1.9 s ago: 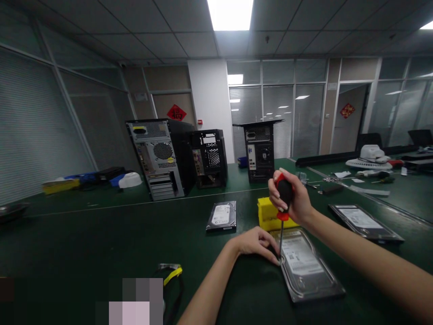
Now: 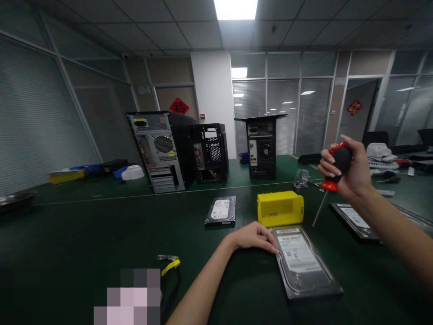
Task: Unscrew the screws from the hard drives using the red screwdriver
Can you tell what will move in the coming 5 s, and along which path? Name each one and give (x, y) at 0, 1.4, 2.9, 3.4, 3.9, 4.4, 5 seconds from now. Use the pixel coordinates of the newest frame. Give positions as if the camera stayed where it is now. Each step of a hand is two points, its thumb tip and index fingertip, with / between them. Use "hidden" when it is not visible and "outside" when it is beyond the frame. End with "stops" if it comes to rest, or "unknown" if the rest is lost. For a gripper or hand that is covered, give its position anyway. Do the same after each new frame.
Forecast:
red and black screwdriver: (332, 179) (368, 270) (370, 275) (378, 263) (336, 195) (327, 199) (324, 200)
left hand: (276, 253)/(279, 250) (267, 212)/(266, 213) (263, 213)/(261, 216) (262, 213)/(257, 211) (321, 262)/(322, 242) (320, 263)/(323, 248) (319, 263)/(322, 248)
right hand: (348, 141)/(340, 152) (344, 231)/(335, 236) (339, 237)/(332, 230) (340, 229)/(343, 237) (336, 164)/(335, 177) (324, 170)/(326, 182) (325, 175)/(320, 175)

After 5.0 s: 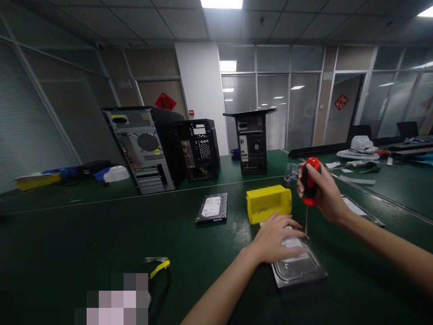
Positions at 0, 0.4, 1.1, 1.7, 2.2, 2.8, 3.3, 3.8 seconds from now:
left hand: (306, 254)/(309, 240) (306, 255)/(310, 240) (308, 244)/(309, 242) (301, 218)/(309, 239) (302, 224)/(305, 241) (300, 219)/(304, 238) (301, 220)/(305, 238) (314, 255)/(310, 246)
right hand: (310, 170)/(305, 170) (320, 161)/(306, 171) (316, 158)/(302, 171) (321, 156)/(300, 165) (320, 157)/(301, 167) (302, 168)/(298, 171) (299, 172)/(304, 172) (310, 166)/(314, 173)

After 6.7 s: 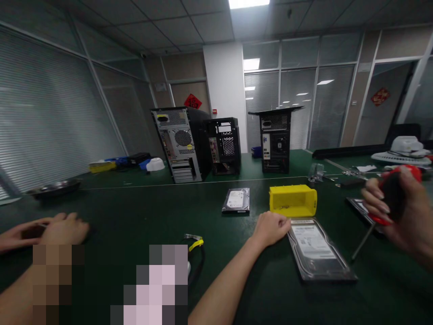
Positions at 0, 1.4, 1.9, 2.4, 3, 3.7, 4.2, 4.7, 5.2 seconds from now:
red and black screwdriver: hidden (318, 214) (309, 212) (307, 213) (306, 218) (303, 218) stops
left hand: (289, 221)/(282, 232) (289, 218)/(280, 229) (290, 219)/(283, 229) (283, 253)/(296, 242) (298, 277)/(312, 278) (299, 280)/(312, 283) (297, 280)/(309, 282) stops

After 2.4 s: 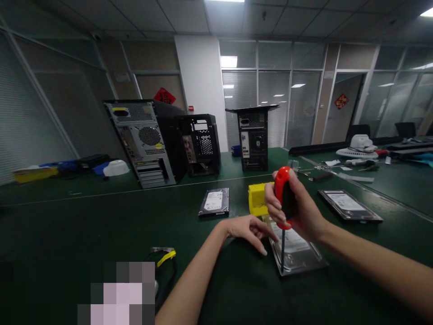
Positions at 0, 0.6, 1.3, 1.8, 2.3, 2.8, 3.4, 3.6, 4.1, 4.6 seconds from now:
left hand: (264, 256)/(277, 242) (279, 279)/(293, 277) (280, 283)/(293, 283) (279, 283)/(290, 282) (281, 281)/(291, 282) (280, 282)/(290, 282) (279, 281)/(287, 278) (279, 281)/(288, 280) (281, 283)/(289, 282) (282, 285)/(288, 280)
right hand: (295, 170)/(274, 186) (293, 168)/(270, 185) (288, 172)/(266, 184) (282, 175)/(263, 189) (280, 177)/(267, 192) (285, 176)/(267, 189) (297, 169)/(276, 183) (297, 170)/(276, 180) (288, 173)/(266, 183) (279, 180)/(270, 181)

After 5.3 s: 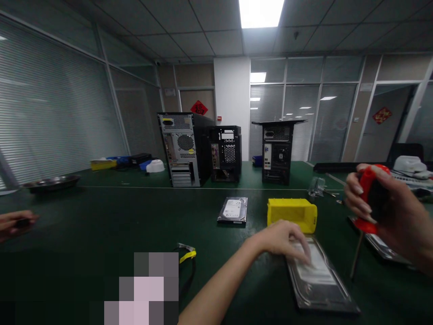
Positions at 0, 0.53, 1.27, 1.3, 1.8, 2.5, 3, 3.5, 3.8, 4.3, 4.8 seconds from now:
red and black screwdriver: (367, 216) (398, 252) (413, 255) (411, 253) (387, 243) (378, 244) (386, 247) (379, 241) stops
left hand: (310, 266)/(308, 258) (293, 217)/(292, 220) (257, 209)/(256, 225) (259, 210)/(258, 227) outside/(359, 297) outside/(361, 307) outside/(361, 308) outside/(360, 309) outside/(358, 308) outside/(360, 309) outside/(363, 311)
right hand: (373, 174)/(356, 173) (399, 207)/(384, 222) (412, 215)/(413, 229) (414, 212)/(410, 225) (411, 196)/(390, 198) (408, 197)/(369, 196) (421, 197)/(376, 202) (419, 192)/(371, 191) (404, 198)/(372, 200) (409, 197)/(370, 200) (412, 197)/(371, 201)

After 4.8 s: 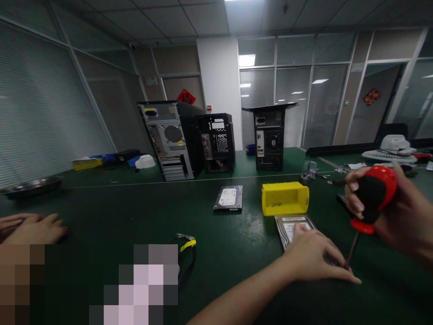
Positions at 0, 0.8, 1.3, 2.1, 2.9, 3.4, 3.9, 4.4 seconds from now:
left hand: (368, 290)/(350, 277) (363, 294)/(348, 276) (360, 294)/(344, 274) (360, 292)/(344, 274) (358, 289)/(344, 275) (362, 295)/(345, 275) (367, 297)/(345, 277) (365, 293)/(346, 278)
right hand: (396, 171)/(359, 179) (393, 172)/(359, 194) (378, 177)/(353, 187) (409, 174)/(367, 182) (393, 181)/(355, 178) (408, 182)/(359, 180) (414, 183)/(361, 178) (399, 187)/(363, 181)

